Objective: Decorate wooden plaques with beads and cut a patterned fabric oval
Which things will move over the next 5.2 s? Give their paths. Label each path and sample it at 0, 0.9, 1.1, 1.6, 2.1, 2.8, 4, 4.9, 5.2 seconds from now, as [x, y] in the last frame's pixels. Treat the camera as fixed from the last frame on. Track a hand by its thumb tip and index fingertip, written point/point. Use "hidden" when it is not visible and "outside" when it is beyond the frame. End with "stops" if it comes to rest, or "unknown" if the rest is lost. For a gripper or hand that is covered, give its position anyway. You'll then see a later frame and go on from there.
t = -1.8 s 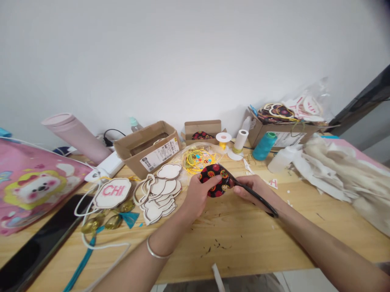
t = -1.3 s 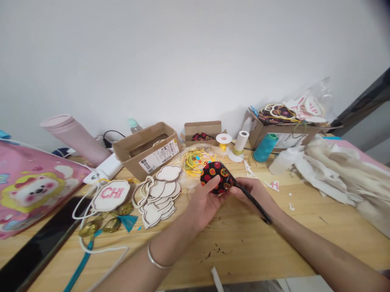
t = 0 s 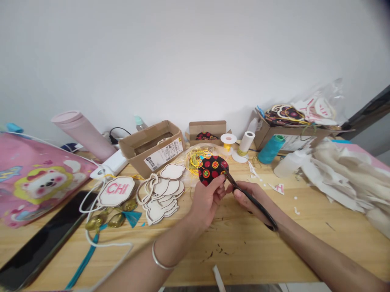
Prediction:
black fabric oval with red pattern: [213, 170] [213, 170] [213, 170] [214, 169] [213, 168] [215, 176] [209, 177] [211, 174] [211, 174]
left hand: [227, 175]/[219, 184] [227, 176]/[218, 185] [227, 177]/[218, 184] [224, 173]/[222, 175] [224, 173]/[220, 170] [229, 178]/[224, 177] [222, 171]/[218, 171] stops

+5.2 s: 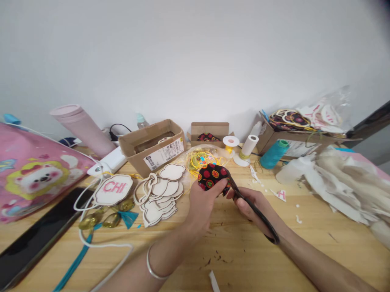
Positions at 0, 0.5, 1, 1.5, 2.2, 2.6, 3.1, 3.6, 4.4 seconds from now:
black fabric oval with red pattern: [213, 177] [213, 177] [214, 177] [217, 177] [219, 170] [220, 167] [221, 168] [223, 171] [227, 173]
large black scissors: [247, 202] [247, 203] [250, 202] [256, 204] [251, 201] [249, 202] [250, 202] [251, 202] [248, 201]
left hand: [225, 178]/[220, 176] [225, 179]/[220, 177] [227, 180]/[222, 178] [231, 182]/[225, 177] [232, 181]/[228, 185] [230, 179]/[226, 181] [230, 180]/[226, 183] [229, 181]/[228, 181] [230, 178]/[231, 181]
right hand: [236, 199]/[230, 202] [236, 196]/[232, 204] [236, 197]/[233, 205] [238, 204]/[242, 211] [235, 195]/[235, 203] [235, 196]/[236, 205] [234, 200]/[237, 208] [236, 199]/[238, 207] [240, 199]/[235, 205]

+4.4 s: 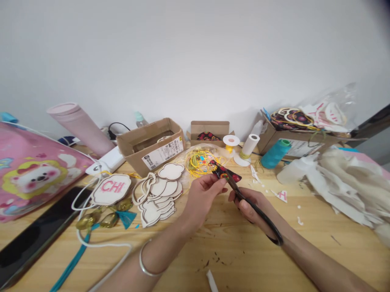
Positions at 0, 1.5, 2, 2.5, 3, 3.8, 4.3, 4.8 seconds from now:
black fabric oval with red pattern: [227, 174] [227, 178] [228, 177] [221, 167] [221, 167] [221, 167] [222, 168] [222, 172]
right hand: [239, 201]/[234, 206] [238, 206]/[240, 212] [237, 204]/[238, 207] [241, 200]/[232, 204] [238, 198]/[227, 202] [236, 196]/[230, 204] [235, 200]/[237, 208] [235, 201]/[238, 208]

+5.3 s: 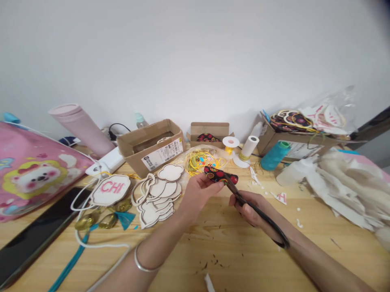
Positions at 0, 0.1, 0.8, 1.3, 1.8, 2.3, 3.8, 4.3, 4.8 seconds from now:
black fabric oval with red pattern: [221, 176] [224, 177] [225, 180] [225, 182] [231, 173] [226, 174] [234, 179] [237, 180] [238, 181]
large black scissors: [250, 207] [251, 207] [253, 209] [253, 209] [250, 204] [251, 204] [256, 207] [259, 208] [259, 209]
left hand: [227, 182]/[228, 177] [230, 185]/[230, 180] [230, 191]/[234, 183] [231, 192]/[234, 186] [232, 182]/[231, 186] [226, 181]/[228, 183] [230, 186]/[234, 187] [232, 189]/[235, 190] [232, 188]/[235, 191]
right hand: [242, 204]/[232, 209] [242, 205]/[233, 209] [243, 208]/[235, 212] [240, 210]/[240, 214] [237, 197]/[235, 203] [238, 203]/[236, 210] [241, 203]/[240, 210] [242, 207]/[243, 215] [243, 209]/[246, 214]

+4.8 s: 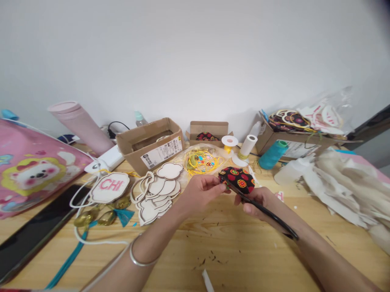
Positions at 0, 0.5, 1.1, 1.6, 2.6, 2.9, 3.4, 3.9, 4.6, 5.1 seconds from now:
black fabric oval with red pattern: [236, 179] [237, 179] [236, 180] [225, 171] [225, 171] [226, 172] [228, 176] [233, 174] [227, 173] [235, 171]
large black scissors: [257, 206] [257, 206] [256, 205] [248, 200] [247, 202] [248, 202] [251, 203] [247, 202] stops
left hand: [230, 186]/[233, 188] [232, 187]/[234, 189] [228, 183]/[228, 188] [228, 181]/[226, 187] [229, 184]/[231, 187] [228, 185]/[232, 188] [229, 187]/[228, 191] [231, 183]/[228, 184] stops
right hand: [240, 206]/[243, 212] [240, 209]/[244, 213] [239, 208]/[244, 212] [239, 199]/[232, 201] [246, 201]/[231, 203] [245, 200]/[230, 203] [240, 204]/[237, 209] [233, 198]/[235, 205] [237, 198]/[230, 203] [239, 199]/[229, 203]

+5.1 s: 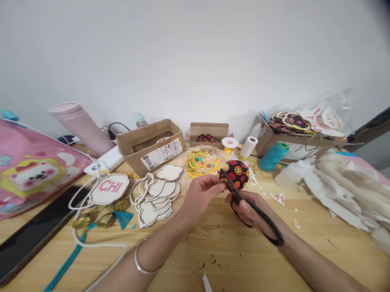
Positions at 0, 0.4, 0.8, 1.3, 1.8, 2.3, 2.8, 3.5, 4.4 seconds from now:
black fabric oval with red pattern: [236, 174] [236, 175] [237, 176] [239, 177] [235, 175] [224, 171] [237, 178] stops
left hand: [229, 185]/[228, 187] [231, 186]/[229, 189] [231, 187]/[228, 190] [228, 190]/[225, 196] [230, 186]/[230, 189] [221, 177]/[223, 180] [226, 184]/[221, 190] [228, 188]/[222, 194] [230, 188]/[229, 193]
right hand: [240, 201]/[229, 206] [239, 201]/[234, 210] [239, 202]/[239, 212] [241, 205]/[235, 212] [239, 201]/[241, 211] [236, 198]/[230, 208] [240, 206]/[236, 209] stops

